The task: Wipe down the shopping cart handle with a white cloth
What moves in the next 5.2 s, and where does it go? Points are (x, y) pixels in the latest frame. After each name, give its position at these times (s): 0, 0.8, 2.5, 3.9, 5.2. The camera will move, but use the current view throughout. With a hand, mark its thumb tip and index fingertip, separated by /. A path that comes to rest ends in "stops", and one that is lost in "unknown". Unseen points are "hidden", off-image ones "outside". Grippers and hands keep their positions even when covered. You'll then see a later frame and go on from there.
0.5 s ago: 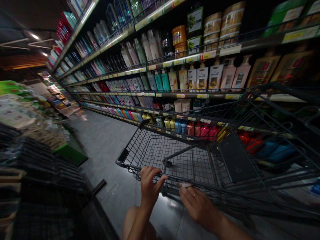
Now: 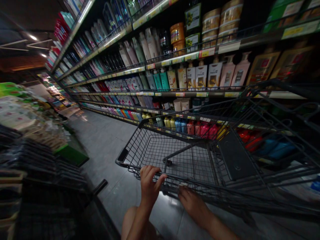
white cloth: (183, 188) (188, 188) (165, 197) (141, 176) (146, 174)
left hand: (166, 174)/(161, 173) (180, 179)/(179, 174) (136, 173)/(139, 165) (136, 170)/(138, 167) (124, 171)/(130, 162)
right hand: (182, 197)/(178, 196) (191, 197)/(183, 191) (170, 196)/(164, 196) (145, 187)/(138, 184) (150, 182)/(145, 180)

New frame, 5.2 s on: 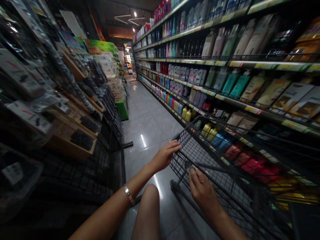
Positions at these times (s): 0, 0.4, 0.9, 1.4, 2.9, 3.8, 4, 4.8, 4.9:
white cloth: (192, 169) (188, 177) (183, 167) (181, 177) hidden (186, 174) (192, 178) (195, 186) (204, 189)
left hand: (173, 152)/(183, 148) (178, 152)/(182, 149) (179, 152)/(178, 152) (180, 153)/(179, 152) (180, 153)/(181, 151) stops
right hand: (195, 181)/(188, 173) (191, 188)/(183, 179) (183, 174)/(180, 172) (180, 181)/(179, 183) (170, 163)/(168, 160) (185, 185)/(182, 180) (186, 189)/(181, 183) (196, 196)/(191, 190) (201, 201)/(195, 196)

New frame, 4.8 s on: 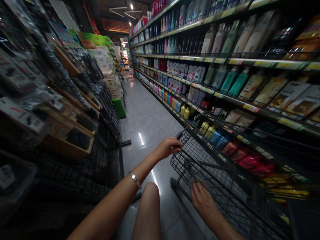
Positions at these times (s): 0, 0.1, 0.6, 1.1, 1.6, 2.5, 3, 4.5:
white cloth: (195, 183) (203, 186) (196, 181) (214, 204) (213, 198) (220, 204) (215, 191) (227, 205)
left hand: (182, 151)/(183, 148) (183, 151)/(183, 148) (198, 168)/(199, 159) (203, 170)/(199, 161) (204, 170)/(199, 162) (205, 170)/(198, 163) stops
right hand: (196, 193)/(191, 187) (200, 198)/(195, 193) (198, 192)/(191, 183) (217, 217)/(207, 205) (214, 214)/(204, 200) (221, 223)/(211, 211) (211, 201)/(204, 192) (220, 216)/(214, 205)

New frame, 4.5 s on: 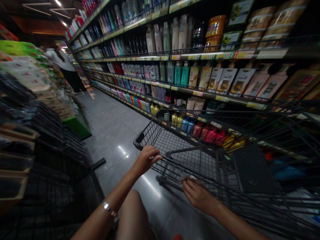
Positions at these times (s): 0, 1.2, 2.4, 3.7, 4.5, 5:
white cloth: (189, 180) (197, 187) (163, 173) (153, 167) (146, 161) hidden
left hand: (163, 158)/(159, 156) (179, 165)/(178, 158) (157, 154)/(153, 152) (142, 150)/(144, 144) stops
right hand: (185, 191)/(181, 185) (203, 202)/(196, 193) (161, 180)/(160, 178) (153, 174)/(153, 173) (145, 169)/(146, 168) (140, 171)/(141, 173)

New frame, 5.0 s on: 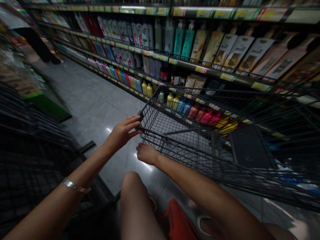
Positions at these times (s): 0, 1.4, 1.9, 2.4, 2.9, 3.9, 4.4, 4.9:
white cloth: hidden hidden (150, 147) (152, 147) (163, 159) (160, 171) (159, 158) (165, 165)
left hand: (141, 132)/(142, 124) (143, 133)/(143, 125) (144, 132)/(144, 124) (145, 134)/(144, 124) (146, 132)/(145, 123) (148, 133)/(150, 122) (160, 133)/(158, 128) (159, 132)/(158, 129)
right hand: (138, 154)/(140, 155) (139, 149)/(139, 149) (148, 156)/(148, 155) (151, 154)/(150, 153) (164, 163)/(163, 166) (160, 166)/(161, 162) (161, 153)/(163, 154) (166, 164)/(167, 164)

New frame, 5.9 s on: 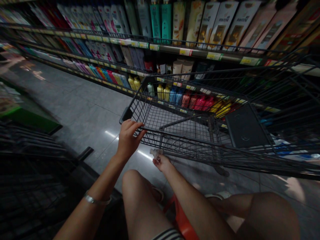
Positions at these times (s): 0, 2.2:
white cloth: (155, 154) (147, 146)
right hand: (157, 150)/(155, 151) (147, 145)/(148, 142)

